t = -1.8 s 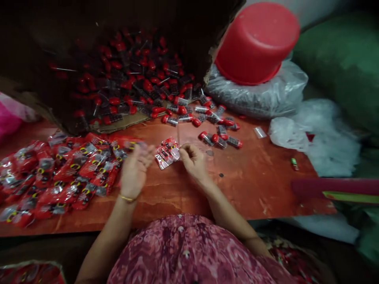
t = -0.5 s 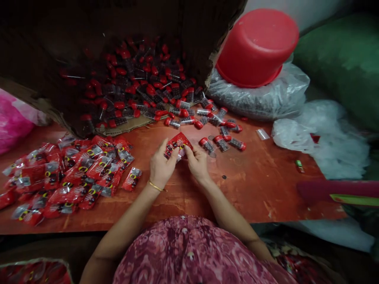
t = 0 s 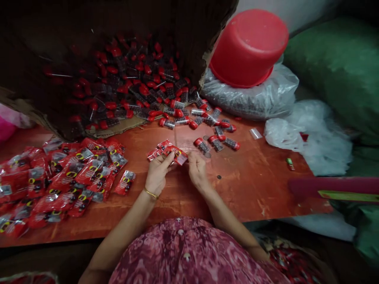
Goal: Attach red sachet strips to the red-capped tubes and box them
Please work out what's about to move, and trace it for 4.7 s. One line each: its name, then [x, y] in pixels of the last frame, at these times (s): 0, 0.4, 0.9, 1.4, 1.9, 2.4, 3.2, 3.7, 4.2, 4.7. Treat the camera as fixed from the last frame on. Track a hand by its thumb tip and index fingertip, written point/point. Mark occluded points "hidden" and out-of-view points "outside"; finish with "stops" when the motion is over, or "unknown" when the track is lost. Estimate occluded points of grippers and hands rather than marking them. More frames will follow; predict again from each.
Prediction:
red printed sachet: [176, 155] [175, 152] [177, 156] [175, 155] [172, 152] [164, 151] hidden hidden hidden hidden
red-capped clear tube: [202, 146] [200, 149] [194, 172] [186, 166] [177, 160] hidden hidden hidden hidden hidden
red-capped clear tube: [216, 143] [216, 143] [216, 143] [216, 143] [216, 143] [216, 143] [196, 147] stops
left hand: [177, 152]/[175, 156] [174, 150]/[174, 153] [178, 155]/[177, 159] [181, 156]/[179, 156] [179, 155]/[179, 156] [174, 157]/[177, 160] [172, 149]/[171, 147] [174, 151]/[174, 146] [175, 155]/[178, 158] [172, 150]/[172, 153]
right hand: [190, 151]/[186, 160] [200, 151]/[203, 151] [193, 171]/[195, 170] [189, 167]/[189, 166] [180, 162]/[180, 162] [169, 163]/[177, 167] [193, 151]/[193, 145] [176, 149]/[175, 154] [182, 156]/[180, 163] [197, 146]/[201, 143]

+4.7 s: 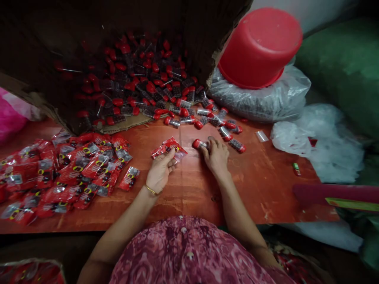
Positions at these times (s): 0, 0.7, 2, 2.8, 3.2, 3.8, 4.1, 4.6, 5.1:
red printed sachet: [176, 149] [178, 156] [172, 149] [126, 141] hidden hidden hidden hidden hidden
red-capped clear tube: [201, 145] [194, 170] [180, 160] hidden hidden hidden hidden hidden hidden
red-capped clear tube: [237, 145] [237, 145] [237, 145] [237, 145] [202, 149] [200, 147] [200, 147] [200, 147] [196, 149]
left hand: [177, 148]/[176, 151] [179, 152]/[179, 160] [184, 152]/[187, 156] [136, 138]/[145, 141] [169, 142]/[166, 138] [175, 146]/[176, 143] [179, 153]/[178, 157] [178, 150]/[176, 153] [172, 146]/[173, 151]
right hand: [201, 146]/[205, 143] [194, 173]/[195, 171] [182, 164]/[180, 166] [209, 144]/[208, 144] [200, 154]/[201, 147] [184, 149]/[181, 150] [185, 147]/[185, 157] [192, 146]/[194, 159] [198, 153]/[200, 151]

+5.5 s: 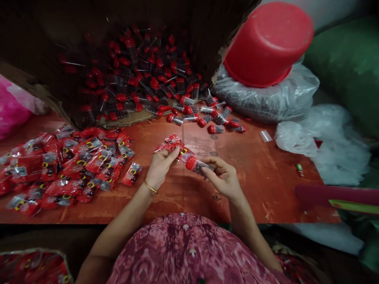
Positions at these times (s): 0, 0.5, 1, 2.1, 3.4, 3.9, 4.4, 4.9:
red-capped clear tube: [198, 166] [195, 164] [194, 165] [185, 159] hidden hidden hidden hidden
red-capped clear tube: [216, 129] [216, 129] [216, 129] [216, 129] [208, 151] [210, 151] [210, 151] [208, 154]
left hand: [182, 148]/[179, 157] [180, 147]/[178, 158] [182, 151]/[182, 155] [186, 151]/[186, 152] [179, 145]/[179, 144] [180, 147]/[180, 141] [185, 150]/[184, 153] [180, 144]/[179, 147]
right hand: [202, 168]/[201, 164] [199, 167]/[198, 162] [198, 167]/[197, 163] [187, 162]/[187, 159] [202, 151]/[206, 145] [185, 145]/[182, 149] [187, 150]/[184, 158] [209, 152]/[211, 150]

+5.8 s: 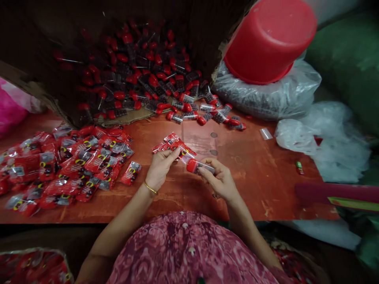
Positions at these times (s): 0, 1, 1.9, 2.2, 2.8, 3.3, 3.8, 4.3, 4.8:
red printed sachet: [184, 151] [176, 145] [155, 147] [36, 147] hidden hidden hidden hidden hidden
red printed sachet: hidden hidden hidden hidden hidden [176, 139] [179, 145] [177, 146] [177, 149]
red-capped clear tube: [200, 167] [187, 153] hidden hidden hidden hidden hidden hidden hidden
red-capped clear tube: [204, 118] [204, 118] [204, 118] [202, 117] [199, 152] [206, 152] [206, 152] [200, 156] [199, 165]
left hand: [183, 149]/[182, 157] [186, 146]/[185, 151] [163, 149]/[170, 154] [43, 143]/[60, 139] [176, 143]/[176, 140] [175, 143]/[175, 137] [181, 147]/[178, 150] [177, 145]/[176, 149] [179, 146]/[179, 153]
right hand: [199, 167]/[199, 167] [187, 156]/[186, 155] unknown

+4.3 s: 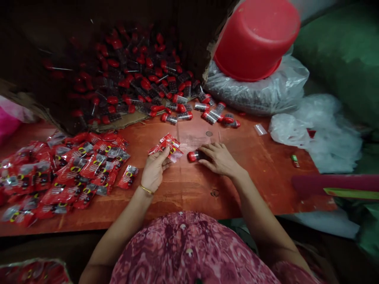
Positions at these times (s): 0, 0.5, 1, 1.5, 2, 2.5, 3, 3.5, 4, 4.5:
red printed sachet: [172, 148] [172, 150] [171, 152] [170, 147] [144, 141] hidden hidden hidden hidden hidden
red-capped clear tube: [197, 155] [194, 164] [186, 164] [179, 154] hidden hidden hidden hidden hidden hidden
red-capped clear tube: [208, 118] [208, 118] [208, 118] [208, 118] [208, 118] [201, 138] [207, 147] [215, 157] stops
red-capped clear tube: [215, 115] [215, 115] [215, 115] [215, 115] [215, 115] [207, 131] [222, 147] stops
left hand: [172, 146]/[172, 150] [173, 147]/[174, 154] [179, 151]/[178, 154] [182, 154]/[182, 156] [149, 144]/[153, 146] [156, 140]/[155, 136] [171, 142]/[171, 142] [173, 146]/[174, 142] [186, 149]/[183, 151] [179, 143]/[178, 148]
right hand: [200, 158]/[197, 149] [197, 168]/[195, 164] [191, 164]/[189, 162] [182, 155]/[183, 157] [178, 139]/[180, 138] [200, 142]/[201, 133] [195, 159]/[197, 151] [177, 145]/[175, 149] [184, 150]/[183, 160] [217, 161]/[215, 152]

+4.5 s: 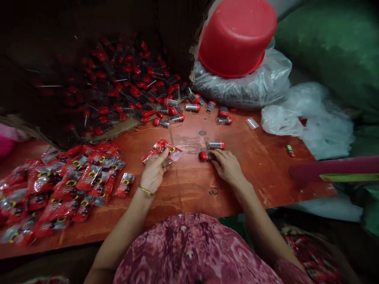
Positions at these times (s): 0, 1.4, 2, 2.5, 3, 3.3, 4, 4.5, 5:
red printed sachet: [169, 150] [165, 151] [159, 154] hidden hidden hidden hidden hidden hidden
red printed sachet: hidden hidden hidden hidden hidden [168, 153] [175, 150] stops
red-capped clear tube: [208, 156] [177, 157] hidden hidden hidden hidden hidden hidden hidden
red-capped clear tube: [216, 145] [216, 145] [216, 145] [214, 142] [201, 153] [207, 152] stops
left hand: [170, 147]/[170, 152] [176, 155]/[176, 157] [168, 160]/[172, 157] [56, 162]/[72, 158] [166, 148]/[166, 146] [166, 150]/[168, 146] [172, 153]/[175, 147] [173, 154]/[174, 146] [180, 153]/[179, 157]
right hand: [212, 159]/[209, 151] [177, 161]/[176, 164] [167, 164]/[173, 163] [206, 141]/[210, 137] [196, 153]/[195, 148] [176, 151]/[174, 151] [176, 151]/[181, 152] [178, 152]/[177, 155] [183, 153]/[179, 159]

